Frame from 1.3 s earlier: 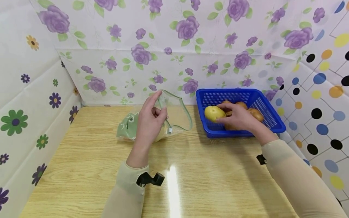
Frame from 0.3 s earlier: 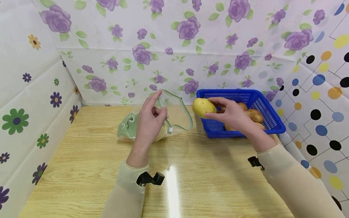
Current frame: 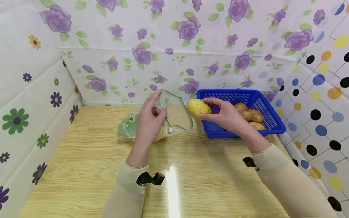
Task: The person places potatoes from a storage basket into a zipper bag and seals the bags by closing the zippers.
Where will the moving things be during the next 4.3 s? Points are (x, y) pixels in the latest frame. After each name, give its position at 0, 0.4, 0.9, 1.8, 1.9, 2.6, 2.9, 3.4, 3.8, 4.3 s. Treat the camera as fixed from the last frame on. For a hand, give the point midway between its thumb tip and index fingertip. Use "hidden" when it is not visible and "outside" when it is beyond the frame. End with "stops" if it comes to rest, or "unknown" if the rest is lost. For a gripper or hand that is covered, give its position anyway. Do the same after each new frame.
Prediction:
yellow potato: (198, 109) (186, 112) (177, 113) (173, 128) stops
right hand: (198, 108) (186, 111) (178, 112) (191, 111) (194, 111) (216, 105) (225, 106) (235, 108) (238, 111) (239, 112)

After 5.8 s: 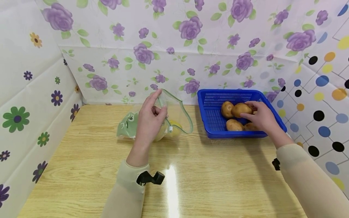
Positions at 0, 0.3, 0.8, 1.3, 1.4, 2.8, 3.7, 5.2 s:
oblong brown potato: (242, 110) (237, 106) (225, 102) (212, 101) (209, 102) hidden hidden hidden
right hand: (239, 108) (235, 105) (226, 102) (215, 102) (212, 102) (179, 113) (210, 104) (223, 106)

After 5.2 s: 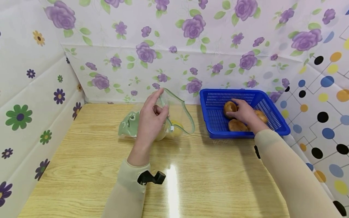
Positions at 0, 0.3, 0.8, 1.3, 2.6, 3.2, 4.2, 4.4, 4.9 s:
plump brown potato: (230, 109) (230, 109) (229, 109) (227, 109) (218, 102) (209, 104) (183, 113) (180, 113) (172, 121)
right hand: (226, 105) (227, 106) (224, 108) (222, 107) (216, 101) (207, 104) (182, 112) (178, 112) (176, 115)

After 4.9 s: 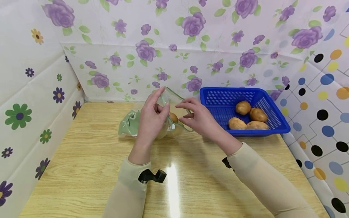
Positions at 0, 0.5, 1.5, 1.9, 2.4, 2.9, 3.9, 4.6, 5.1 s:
right hand: (176, 114) (188, 111) (223, 100) (233, 99) (238, 102) (239, 103) (237, 106) (236, 108) (234, 104)

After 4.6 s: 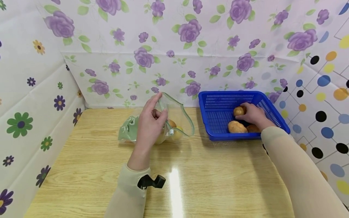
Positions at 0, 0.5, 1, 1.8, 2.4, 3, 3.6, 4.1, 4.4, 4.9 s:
oval brown potato: (239, 112) (239, 109) (237, 104) (229, 101) (222, 101) (203, 108) (184, 115) hidden hidden hidden
right hand: (235, 111) (233, 107) (230, 103) (228, 97) (223, 97) (206, 103) (187, 110) (183, 117) (191, 114) (216, 108)

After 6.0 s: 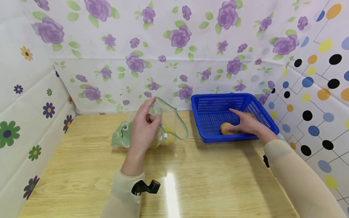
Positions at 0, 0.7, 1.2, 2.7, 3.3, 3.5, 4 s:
light tan potato: (228, 128) (228, 129) (228, 128) (212, 112) (200, 112) (195, 112) (182, 116)
right hand: (224, 118) (223, 125) (224, 126) (207, 108) (196, 109) (192, 109) (180, 114)

